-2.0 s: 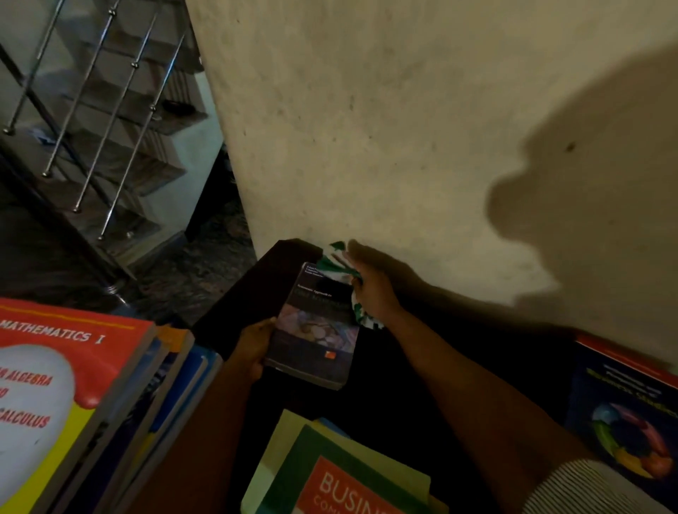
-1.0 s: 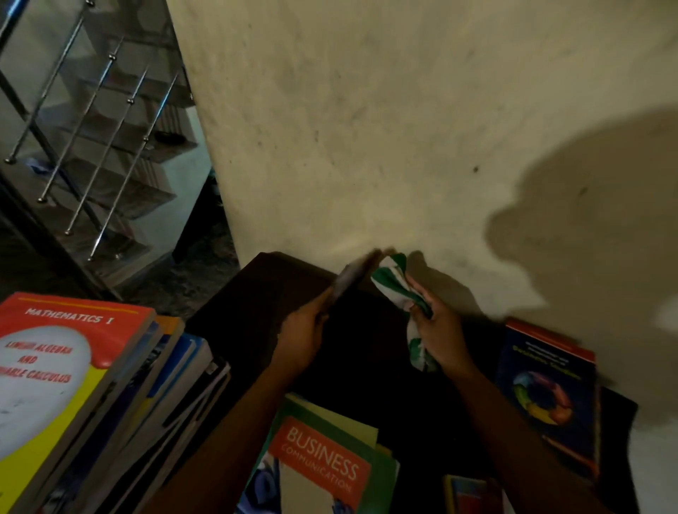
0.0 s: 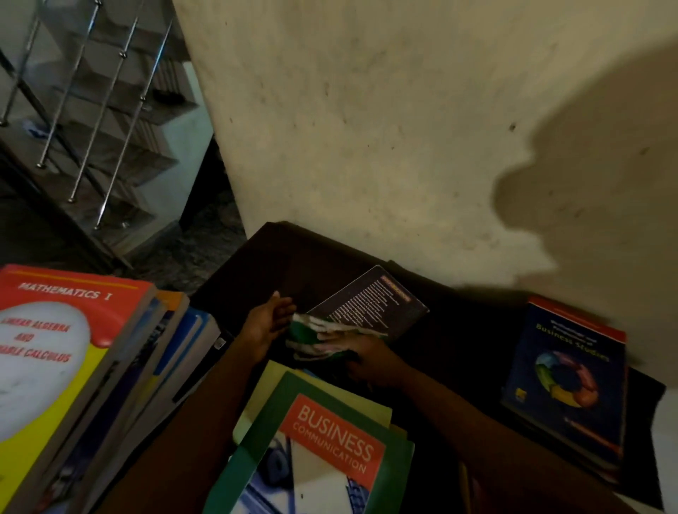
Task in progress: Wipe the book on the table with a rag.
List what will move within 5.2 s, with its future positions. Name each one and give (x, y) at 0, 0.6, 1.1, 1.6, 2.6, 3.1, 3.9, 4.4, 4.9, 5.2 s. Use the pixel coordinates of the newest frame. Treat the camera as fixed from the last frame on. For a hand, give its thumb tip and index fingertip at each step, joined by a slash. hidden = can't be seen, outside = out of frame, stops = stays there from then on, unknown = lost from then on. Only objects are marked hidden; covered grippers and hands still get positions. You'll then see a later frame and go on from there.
green and white rag: (321, 337) (476, 338) (523, 341) outside (410, 377) (116, 449) (39, 439) (218, 373) (403, 270) (390, 245)
small dark paperback book: (360, 313) (359, 316) (413, 289) (569, 348) (564, 359) stops
red and yellow Mathematics I book: (48, 366) (48, 366) (48, 366) (48, 366) (48, 366) (48, 366) outside (110, 446) (320, 309) (342, 296)
left hand: (281, 296)/(294, 304) (389, 354)/(378, 308) (393, 315)/(401, 273) (534, 321)/(541, 316) (282, 513)/(284, 493) outside outside outside (264, 321)/(238, 297) (299, 289)/(292, 278)
right hand: (335, 359)/(317, 339) (488, 358)/(486, 327) (548, 362)/(538, 324) outside (439, 396)/(415, 359) (155, 458)/(117, 424) (77, 458)/(41, 418) (250, 393)/(217, 359) (423, 287)/(411, 249) (403, 261)/(401, 235)

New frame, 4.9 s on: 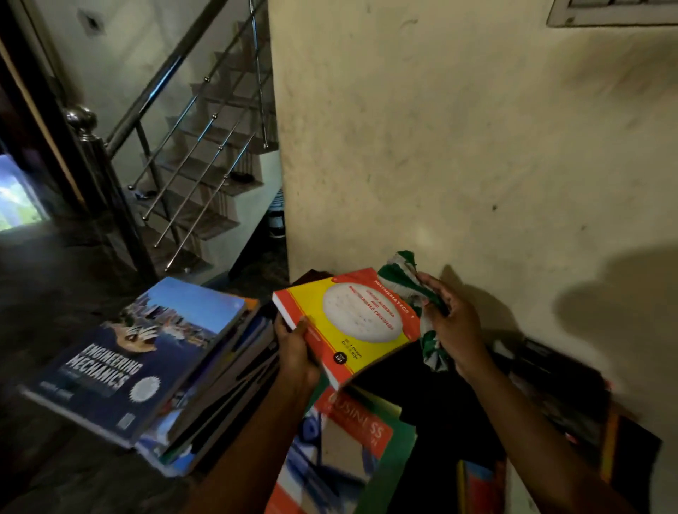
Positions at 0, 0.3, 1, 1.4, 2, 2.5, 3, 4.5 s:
green and white rag: (412, 289) (407, 286) (318, 324) (425, 273) (403, 288) (376, 286) (350, 295) (481, 338)
red and yellow Mathematics I book: (352, 321) (367, 325) (373, 330) (377, 300) (354, 313) (362, 329) (362, 323) (430, 364)
left hand: (314, 318)/(297, 303) (336, 312)/(330, 306) (299, 311)/(321, 314) (354, 273)/(346, 262) (358, 349)/(367, 336) (328, 349)/(305, 301) (312, 313)/(323, 323) (460, 412)/(462, 395)
right hand: (426, 302)/(418, 275) (417, 298)/(416, 279) (337, 329)/(331, 309) (430, 285)/(433, 259) (407, 298)/(406, 276) (383, 294)/(384, 275) (351, 317)/(347, 293) (490, 353)/(488, 325)

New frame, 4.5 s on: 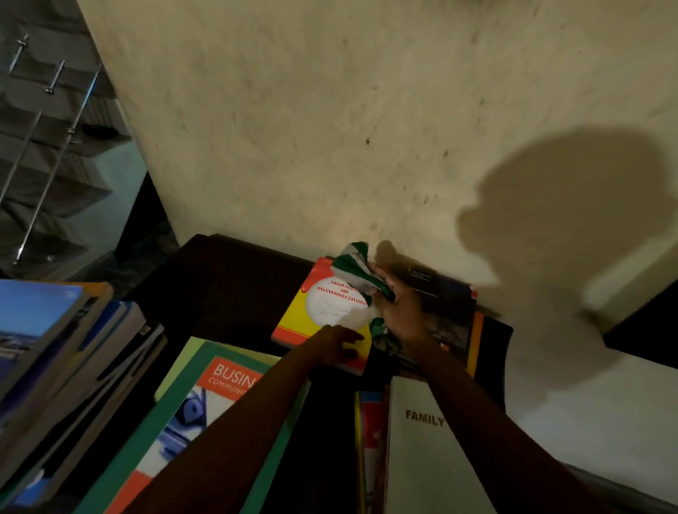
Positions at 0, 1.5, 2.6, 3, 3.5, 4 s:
green and white rag: (362, 278) outside outside outside outside outside
Engineering Mechanics book: (30, 323) outside outside outside outside outside
left hand: (354, 349)/(357, 333) outside outside outside outside outside
right hand: (371, 291)/(368, 263) outside outside outside outside outside

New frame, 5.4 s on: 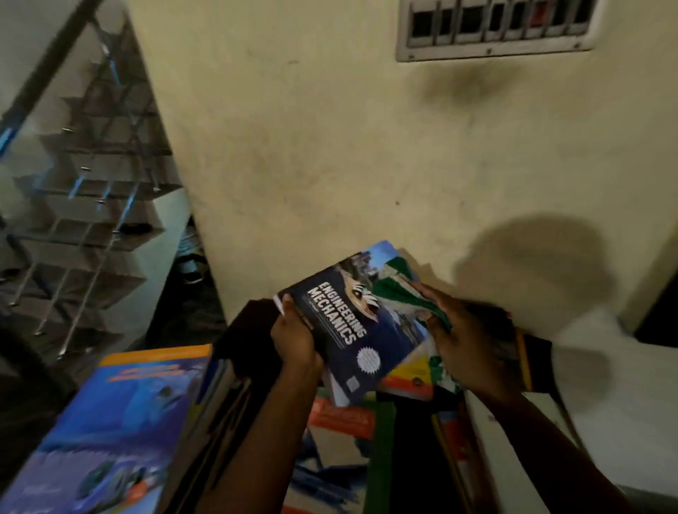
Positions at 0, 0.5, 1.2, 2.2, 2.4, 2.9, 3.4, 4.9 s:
green and white rag: (408, 294) (409, 290) (284, 324) (72, 422) (33, 512) (158, 380) (176, 305) (221, 401)
Engineering Mechanics book: (355, 318) (386, 332) (397, 337) stops
blue-purple book with orange back cover: (117, 435) (117, 435) (117, 435) (145, 428) (141, 431) (125, 432) (86, 382) (116, 430)
left hand: (288, 296)/(309, 305) (349, 336)/(359, 343) (216, 377)/(203, 367) outside outside (15, 456)/outside (100, 415)/(86, 381) (164, 487)/(153, 456)
right hand: (423, 313)/(409, 284) (426, 306)/(413, 283) (300, 332)/(288, 310) (104, 438)/(71, 419) outside (176, 384)/(153, 361) (190, 312)/(171, 290) (243, 408)/(223, 387)

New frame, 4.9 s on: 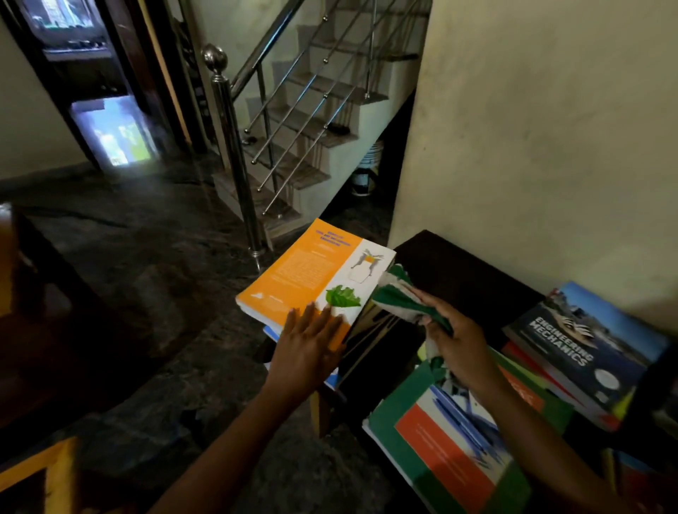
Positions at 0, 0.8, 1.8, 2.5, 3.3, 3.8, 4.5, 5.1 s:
green and white rag: (408, 303) (475, 302) (625, 306) (382, 244) (262, 320) (381, 222) (337, 228) (260, 312)
blue-purple book with orange back cover: (316, 281) (396, 312) (578, 331) (563, 324) stops
dark blue Engineering Physics book: (325, 290) (325, 290) (325, 290) (325, 290) (316, 289) (315, 241) (310, 289) (311, 310)
left hand: (344, 340)/(341, 314) (422, 313)/(421, 285) (531, 319)/(523, 322) (272, 305)/(241, 309) (221, 315)/(249, 312) (277, 228)/(274, 217) (278, 306)/(253, 282) (208, 312)/(249, 305)
right hand: (423, 320)/(414, 292) (494, 317)/(490, 284) (636, 321)/(636, 295) (396, 255)/(387, 234) (274, 345)/(246, 327) (395, 233)/(387, 205) (351, 238)/(341, 218) (274, 343)/(245, 320)

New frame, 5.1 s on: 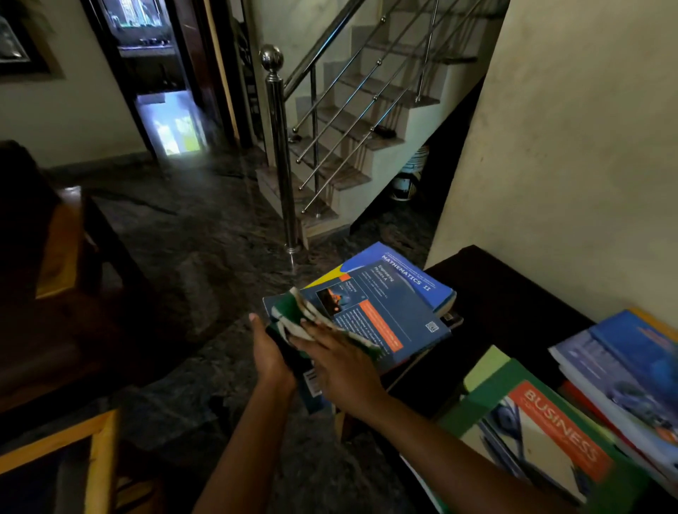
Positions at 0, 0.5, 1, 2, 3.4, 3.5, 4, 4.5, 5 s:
green and white rag: (304, 321) (395, 290) outside outside (321, 309) (345, 297) (481, 224) (426, 267) (374, 287)
dark blue Engineering Physics book: (358, 326) (347, 327) (574, 255) (670, 378) (648, 376) stops
blue and yellow Mathematics II book: (392, 270) (392, 270) (392, 270) (392, 270) (367, 302) (367, 307) (404, 232) (374, 315) (377, 328)
left hand: (253, 315)/(293, 311) (302, 300)/(309, 287) (568, 237)/(564, 217) (635, 408)/(663, 398) (288, 308)/(305, 315) (308, 309)/(310, 312) (387, 248)/(397, 221) (344, 359)/(368, 344) (315, 336)/(329, 339)
right hand: (316, 354)/(288, 328) (414, 309)/(405, 281) outside outside (341, 330)/(325, 304) (365, 311)/(356, 287) (489, 244)/(486, 219) (437, 280)/(432, 259) (383, 312)/(368, 288)

